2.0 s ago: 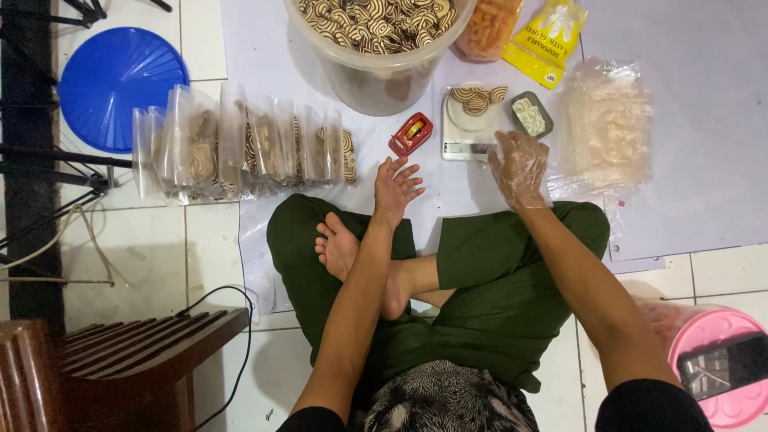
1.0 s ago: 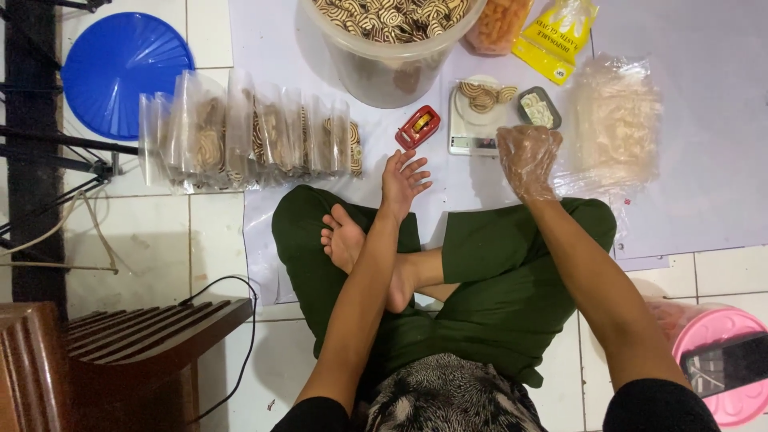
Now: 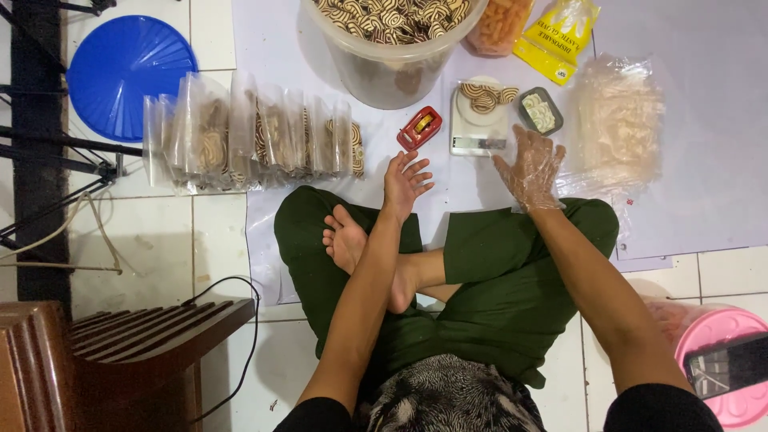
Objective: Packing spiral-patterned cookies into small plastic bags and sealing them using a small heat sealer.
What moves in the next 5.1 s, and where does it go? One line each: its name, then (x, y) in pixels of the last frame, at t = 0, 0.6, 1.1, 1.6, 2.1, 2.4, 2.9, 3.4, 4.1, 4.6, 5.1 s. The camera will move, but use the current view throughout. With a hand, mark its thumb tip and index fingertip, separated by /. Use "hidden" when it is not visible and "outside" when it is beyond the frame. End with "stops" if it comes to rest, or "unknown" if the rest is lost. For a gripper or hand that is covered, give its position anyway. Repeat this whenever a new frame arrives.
clear plastic bag of spiral cookies: (487, 97) (487, 97) (487, 97) (498, 107) (477, 219) (458, 251) (422, 234) (358, 218) (351, 199) (352, 158) (377, 168)
left hand: (400, 151)/(415, 154) (401, 150)/(415, 153) (398, 150)/(412, 152) (399, 149)/(413, 151) (424, 166)/(461, 183) (400, 202)/(436, 189) (378, 254)/(386, 207) (345, 267)/(339, 220) (306, 215)/(323, 187) (334, 137)/(368, 132) (340, 138)/(380, 145)
right hand: (495, 157)/(516, 126) (484, 158)/(505, 120) (487, 163)/(513, 123) (528, 119)/(524, 121) (504, 187)/(484, 179) (484, 234)/(466, 197) (492, 261)/(490, 211) (604, 302)/(602, 191) (445, 275)/(444, 254) (589, 106)/(588, 96) (530, 105)/(537, 102)

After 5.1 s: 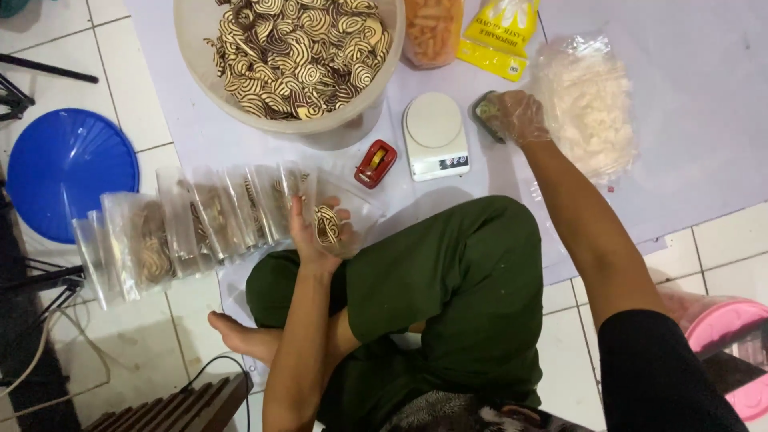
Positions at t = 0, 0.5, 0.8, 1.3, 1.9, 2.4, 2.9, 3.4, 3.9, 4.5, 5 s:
clear plastic bag of spiral cookies: (336, 218) (340, 216) (342, 214) (335, 203) (334, 202) (338, 218) (338, 224) (347, 218) (337, 223) (334, 206) (310, 189)
small white sachet: hidden hidden (503, 99) (513, 88) (389, 192) (344, 214) (330, 234) (320, 249) (320, 241) (312, 223) (297, 226)
left hand: (288, 201)/(331, 199) (294, 199)/(336, 199) (293, 197)/(334, 198) (292, 198)/(324, 196) (283, 204)/(322, 197) (280, 211)/(323, 202) (287, 210)/(319, 193) (291, 205)/(324, 187) (283, 218)/(318, 204) (292, 213)/(314, 199) (278, 219)/(277, 201)
right hand: (488, 114)/(496, 109) (481, 111)/(486, 107) (497, 100)/(501, 98) (513, 91)/(510, 79) (391, 198)/(410, 189) (352, 209)/(364, 199) (301, 256)/(315, 245) (319, 232)/(321, 222) (327, 225)/(341, 209) (344, 194)/(317, 182) (344, 238)/(332, 145)

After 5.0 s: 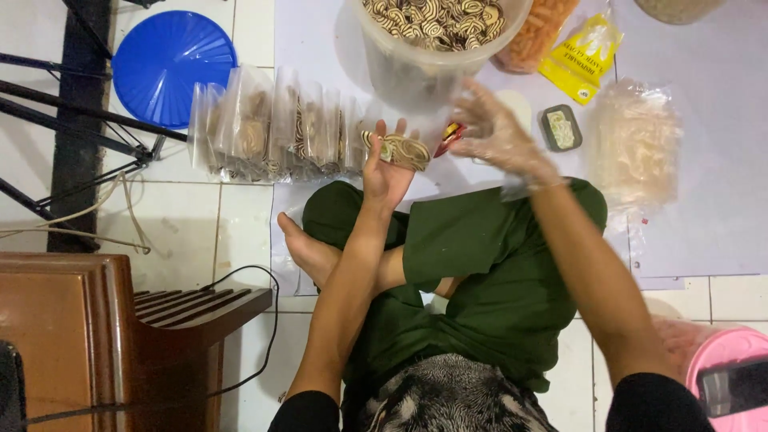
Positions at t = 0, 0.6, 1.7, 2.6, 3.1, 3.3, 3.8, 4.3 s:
clear plastic bag of spiral cookies: (402, 130) (417, 144) (497, 194) (520, 229) (550, 233) (592, 212) (619, 223) (594, 282)
small white sachet: (388, 151) (396, 165) (450, 227) (468, 257) hidden hidden hidden (523, 309)
left hand: (375, 139)/(379, 125) (367, 153)/(385, 133) (421, 196)/(427, 196) (438, 226)/(454, 223) (374, 226)/(294, 192) (386, 253)/(325, 208) (393, 326)/(427, 315) (436, 316)/(409, 267)
right hand: (448, 150)/(460, 73) (455, 135)/(454, 129) (586, 191)/(556, 194) (559, 202)/(566, 185) (596, 143)/(604, 149) (599, 119)/(624, 95) (609, 157)/(615, 129) (588, 204)/(600, 179)

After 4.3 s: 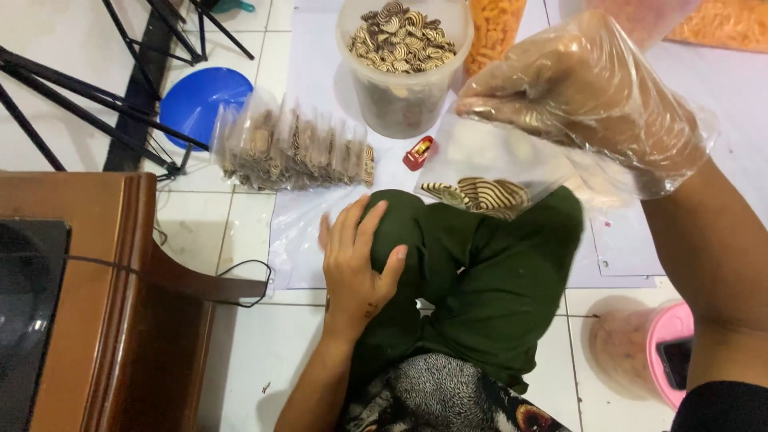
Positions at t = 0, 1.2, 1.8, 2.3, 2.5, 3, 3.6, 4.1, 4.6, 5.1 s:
clear plastic bag of spiral cookies: (490, 168) (443, 141) (468, 124) (446, 132) (444, 124) (436, 135) (434, 133) (441, 136) (443, 137) (430, 135)
left hand: (405, 248)/(383, 206) (422, 137)/(430, 136) (443, 104)/(449, 87) (425, 115)/(427, 106) (419, 117)/(424, 109) (414, 116)/(420, 108) (394, 112)/(412, 121) (417, 131)/(418, 120) (420, 134)/(421, 116) (409, 125)/(408, 103)
right hand: (474, 113)/(476, 94) (475, 148)/(497, 64) (478, 95)/(478, 89) (471, 111)/(465, 109) (469, 114)/(464, 103) (472, 119)/(467, 111) (472, 126)/(467, 122) (471, 123)/(474, 110) (477, 123)/(478, 101) (461, 132)/(464, 105)

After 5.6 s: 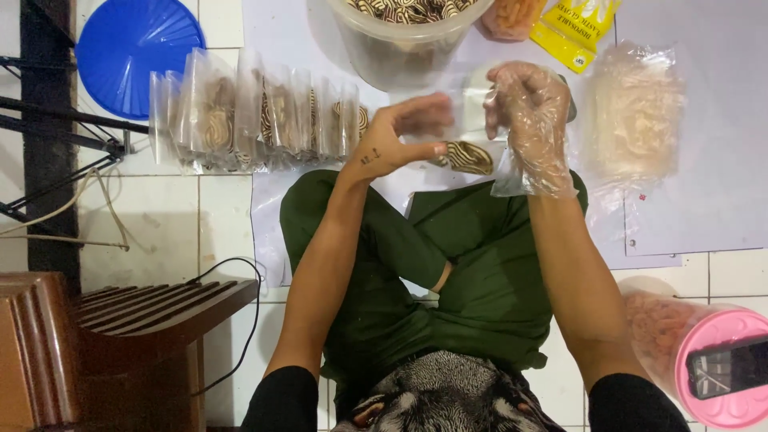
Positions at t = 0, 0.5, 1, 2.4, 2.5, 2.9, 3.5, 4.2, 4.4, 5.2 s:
clear plastic bag of spiral cookies: (460, 130) (433, 119) (448, 110) (443, 112) (443, 112) (440, 113) (416, 109) (440, 114) (450, 108) (448, 109)
left hand: (442, 156)/(447, 99) (434, 116)/(439, 103) (439, 119)/(445, 110) (443, 120)/(450, 115) (444, 120)/(453, 117) (442, 126)/(448, 124) (405, 120)/(408, 106) (432, 130)/(422, 119) (447, 124)/(435, 107) (445, 123)/(442, 114)
right hand: (501, 76)/(495, 78) (458, 119)/(480, 110) (441, 123)/(449, 113) (450, 123)/(451, 116) (454, 124)/(450, 120) (452, 121)/(453, 125) (485, 114)/(502, 84) (471, 107)/(465, 114) (468, 116)/(465, 119) (464, 121)/(462, 114)

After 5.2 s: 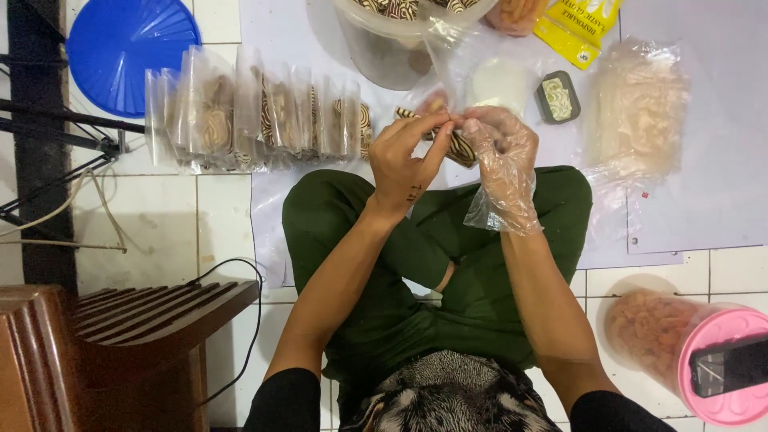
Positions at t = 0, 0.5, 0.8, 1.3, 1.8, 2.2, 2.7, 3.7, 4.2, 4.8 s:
clear plastic bag of spiral cookies: (454, 108) (446, 109) (446, 112) (461, 110) (452, 122) (448, 119) (444, 112) (438, 113) (440, 115) (432, 112)
left hand: (450, 122)/(448, 114) (434, 126)/(436, 124) (430, 128)/(433, 130) (423, 122)/(425, 122) (432, 128)/(441, 113) (442, 124)/(447, 116) (447, 124)/(460, 116) (447, 133)/(452, 128) (449, 135)/(455, 131) (440, 124)/(444, 117)
right hand: (469, 120)/(468, 113) (454, 141)/(440, 127) (460, 147)/(445, 127) (485, 125)/(480, 106) (484, 123)/(478, 109) (487, 109)/(522, 91) (447, 133)/(464, 125) (453, 129)/(454, 135) (460, 133)/(463, 145) (473, 136)/(473, 134)

